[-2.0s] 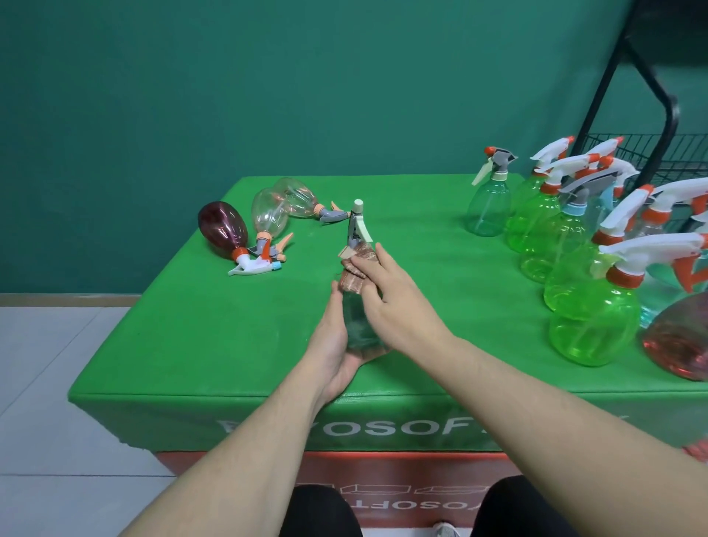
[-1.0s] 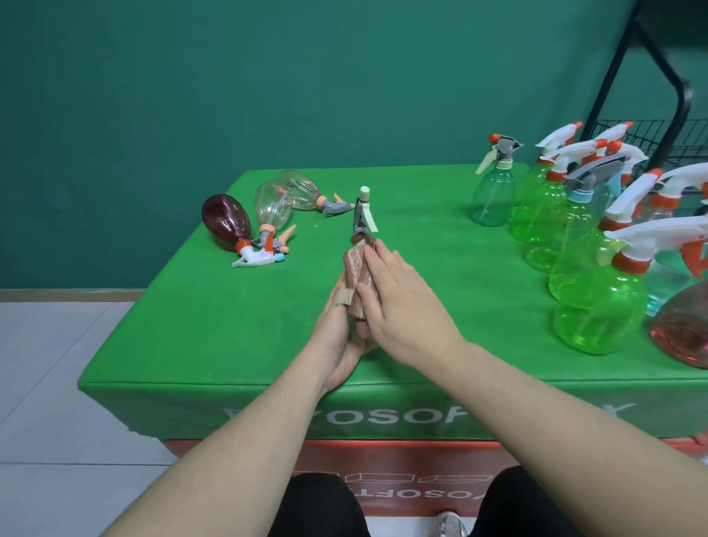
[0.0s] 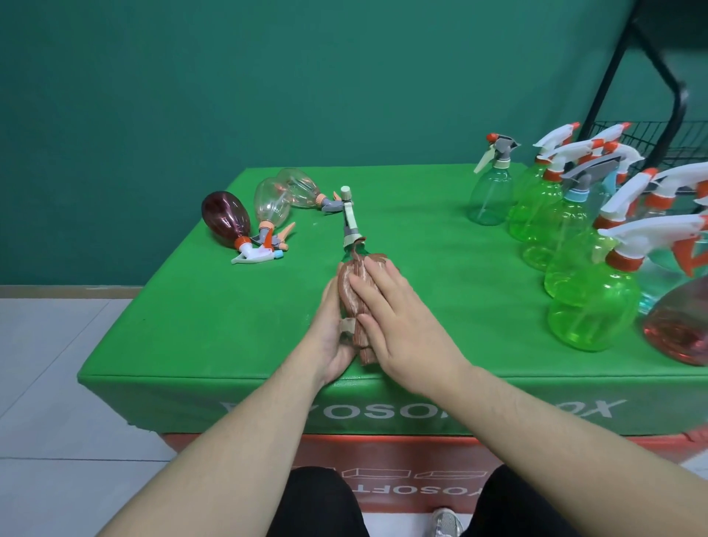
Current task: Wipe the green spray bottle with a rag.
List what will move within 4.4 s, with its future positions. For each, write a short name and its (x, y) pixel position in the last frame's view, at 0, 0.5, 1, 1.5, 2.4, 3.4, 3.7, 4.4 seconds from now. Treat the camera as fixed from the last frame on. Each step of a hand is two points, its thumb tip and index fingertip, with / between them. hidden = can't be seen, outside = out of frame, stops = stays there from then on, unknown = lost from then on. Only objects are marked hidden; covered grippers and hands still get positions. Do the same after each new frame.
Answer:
teal-green spray bottle with gray head: (357, 266) (359, 268) (354, 295) (353, 293) (358, 266) (350, 281) (353, 263) (360, 266)
brown striped rag: (357, 296) (365, 296) (355, 267) (349, 266) (355, 311) (350, 280) (352, 300) (359, 305)
left hand: (349, 265)/(379, 277) (350, 262)/(372, 276) (353, 272)/(380, 272) (348, 272)/(376, 271) (354, 263)/(364, 279) (348, 280)/(377, 276) (343, 268)/(378, 271) (354, 264)/(365, 281)
right hand: (363, 313)/(354, 278) (367, 316)/(360, 305) (361, 272)/(364, 232) (354, 271)/(354, 241) (359, 331)/(360, 290) (349, 286)/(347, 253) (357, 308)/(345, 278) (358, 323)/(352, 314)

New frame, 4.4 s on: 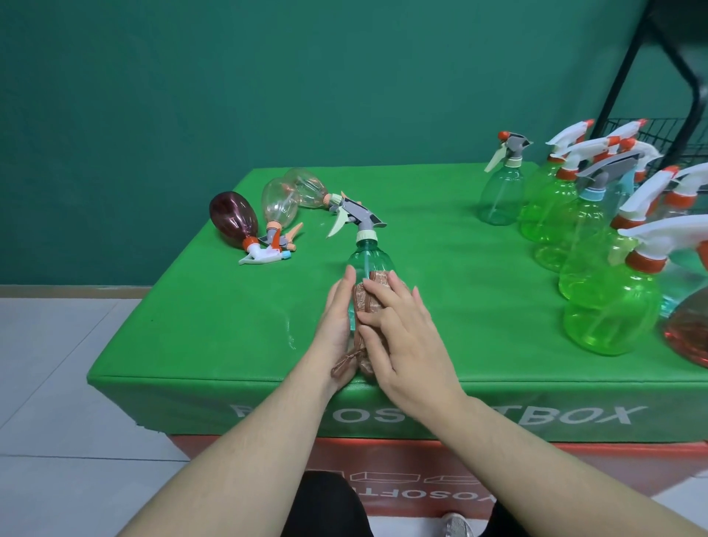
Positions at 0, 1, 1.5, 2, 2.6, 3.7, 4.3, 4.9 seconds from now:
teal-green spray bottle with gray head: (368, 267) (364, 276) (366, 270) (367, 266) (370, 283) (369, 270) (368, 283) (362, 287)
brown striped rag: (368, 307) (362, 289) (375, 299) (368, 302) (369, 274) (379, 312) (369, 272) (363, 275)
left hand: (364, 265)/(373, 282) (353, 272)/(381, 272) (356, 264)/(369, 281) (355, 272)/(384, 287) (367, 278)/(389, 276) (362, 271)/(370, 287) (372, 277)/(386, 276) (360, 279)/(383, 277)
right hand: (368, 325)/(362, 316) (362, 285)/(358, 256) (374, 327)/(364, 296) (369, 312)/(359, 289) (378, 252)/(374, 229) (378, 322)/(380, 277) (378, 274)/(374, 245) (371, 275)/(367, 247)

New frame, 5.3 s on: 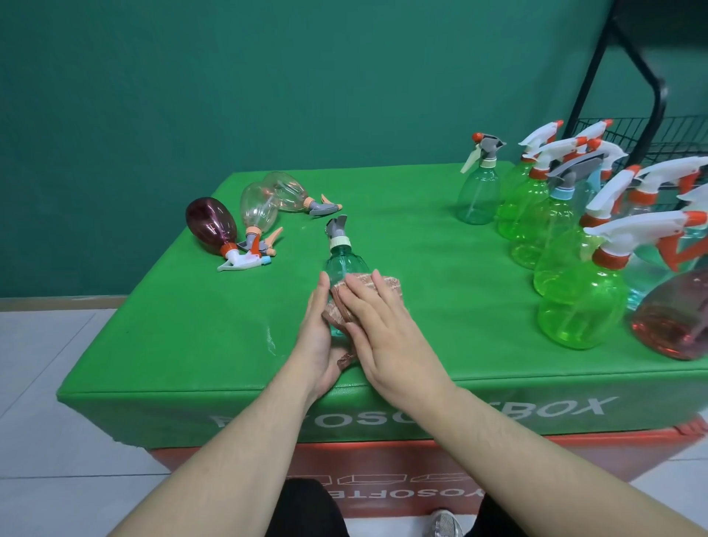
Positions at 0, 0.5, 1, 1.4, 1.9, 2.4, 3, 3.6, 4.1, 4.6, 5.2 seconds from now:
teal-green spray bottle with gray head: (344, 273) (349, 276) (350, 292) (344, 294) (347, 277) (349, 276) (353, 294) (347, 274) (352, 278) (353, 273) (347, 288)
brown striped rag: (354, 299) (361, 312) (348, 265) (335, 269) (348, 308) (351, 310) (361, 264) (352, 286) (362, 310) (361, 287) (354, 263)
left hand: (333, 270)/(361, 288) (340, 274)/(349, 287) (353, 285)/(369, 281) (339, 286)/(362, 284) (335, 269)/(351, 288) (339, 275)/(350, 289) (351, 285)/(368, 278) (331, 279)/(367, 284) (342, 279)/(345, 277) (351, 283)/(352, 276) (347, 283)/(362, 268)
right hand: (350, 323)/(341, 289) (354, 338)/(344, 308) (352, 272)/(352, 237) (343, 272)/(339, 246) (354, 327)/(340, 294) (348, 331)/(335, 306) (355, 262)/(367, 230) (343, 307)/(336, 277) (353, 351)/(340, 319) (351, 310)/(344, 297) (340, 266)/(352, 231)

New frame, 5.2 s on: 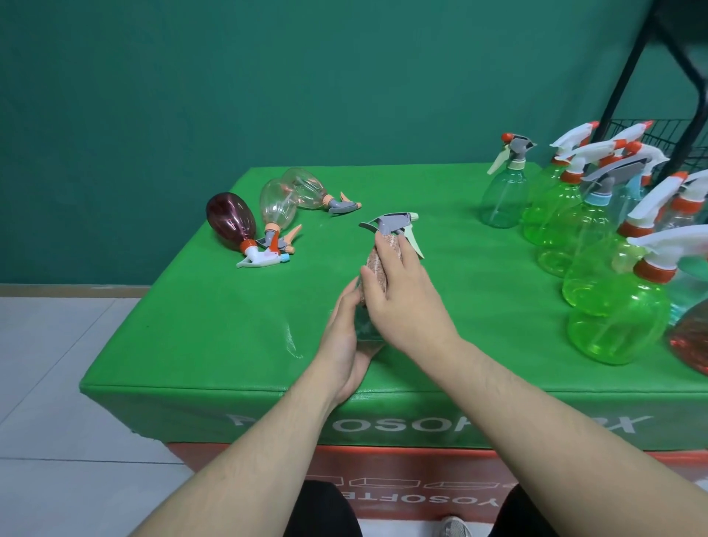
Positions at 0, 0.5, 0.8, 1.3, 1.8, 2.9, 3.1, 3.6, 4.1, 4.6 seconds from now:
teal-green spray bottle with gray head: (370, 291) (368, 273) (371, 274) (373, 278) (366, 290) (370, 267) (366, 279) (359, 292) (349, 274) (367, 260)
brown striped rag: (377, 266) (377, 292) (382, 302) (378, 278) (369, 273) (380, 293) (371, 283) (359, 278) (370, 309) (406, 275)
left hand: (371, 287)/(385, 271) (368, 275)/(373, 280) (371, 279)/(371, 285) (367, 287)/(385, 279) (363, 289)/(392, 284) (367, 283)/(386, 282) (366, 286)/(386, 280) (358, 282)/(380, 277) (354, 277)/(395, 286) (374, 258)/(418, 267)
right hand: (364, 269)/(377, 232) (366, 322)/(363, 277) (371, 350)/(360, 303) (367, 298)/(362, 261) (363, 274)/(362, 241) (370, 311)/(364, 270) (364, 286)/(358, 250) (362, 267)/(357, 236) (364, 332)/(356, 286) (402, 270)/(411, 235)

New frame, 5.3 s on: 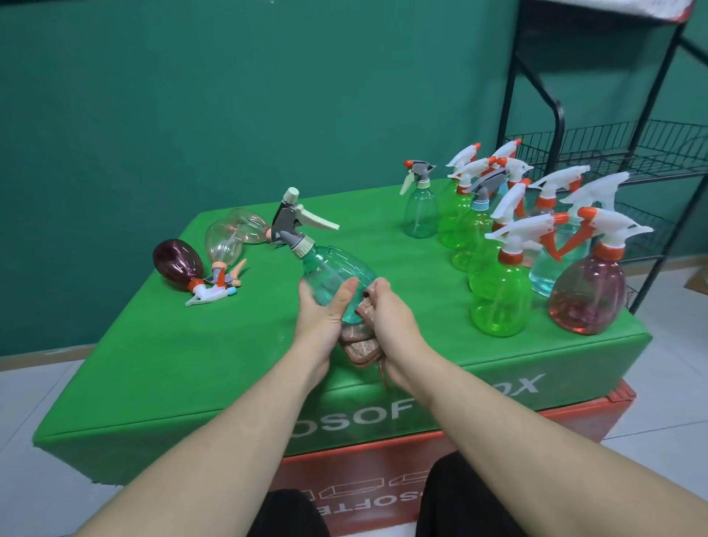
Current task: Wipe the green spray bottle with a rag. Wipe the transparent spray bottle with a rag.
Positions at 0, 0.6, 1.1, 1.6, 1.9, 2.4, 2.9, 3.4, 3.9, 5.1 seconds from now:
teal-green spray bottle with gray head: (329, 268) (364, 235) (416, 216) (420, 218) stops
brown striped rag: (362, 337) (408, 302) (408, 275) (410, 278) (387, 283) (327, 276) (305, 262) (312, 258) (332, 276) (370, 344)
transparent spray bottle with gray and peach head: (254, 228) (254, 228) (254, 228) (254, 228) (254, 228) (254, 228) (254, 228) (253, 228) (271, 248) (272, 317)
left hand: (366, 278)/(333, 272) (388, 245)/(354, 231) (435, 230)/(403, 208) (433, 229)/(403, 212) (379, 231)/(373, 229) (269, 279)/(266, 259) (287, 256)/(286, 229) (288, 246)/(292, 240) (298, 275)/(307, 268) (302, 337)/(329, 322)
right hand: (375, 282)/(352, 295) (416, 258)/(416, 257) (411, 253)/(415, 245) (409, 252)/(415, 244) (384, 251)/(391, 244) (318, 245)/(327, 237) (299, 238)/(304, 232) (306, 236)/(312, 230) (325, 247)/(332, 240) (361, 303)/(367, 291)

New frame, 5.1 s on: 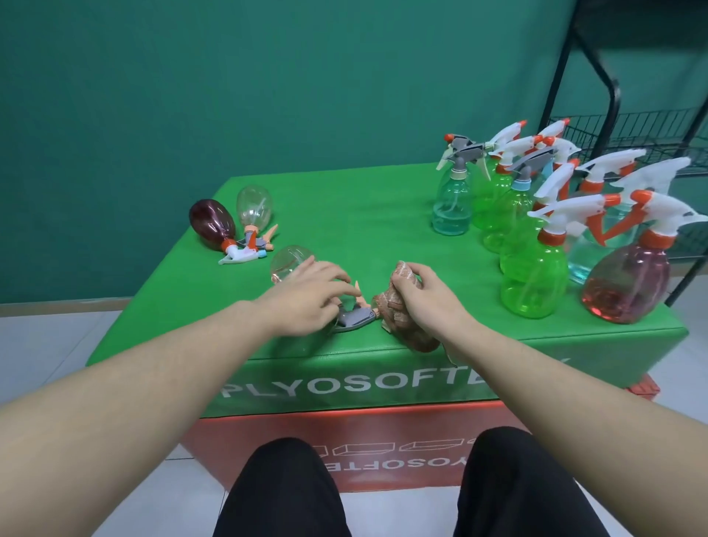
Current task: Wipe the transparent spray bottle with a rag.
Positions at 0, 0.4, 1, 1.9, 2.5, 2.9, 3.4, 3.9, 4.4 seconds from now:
brown striped rag: (399, 312) (407, 309) (409, 312) (391, 307) (379, 274) (350, 275) (340, 289) (332, 290) (342, 285)
transparent spray bottle with gray and peach head: (304, 279) (320, 297) (323, 292) (306, 312) stops
left hand: (333, 300)/(359, 289) (305, 305)/(344, 290) (325, 309)/(337, 274) (306, 346)/(312, 287) (312, 342)/(317, 284) (312, 349)/(316, 282) (313, 340)/(309, 287) stops
right hand: (395, 271)/(399, 262) (402, 268)/(405, 261) (418, 264)/(407, 275) (404, 273)/(391, 283) (383, 237)/(374, 250) (353, 275)/(340, 266) (351, 296)/(329, 279) (343, 293)/(323, 281) (356, 293)/(337, 280)

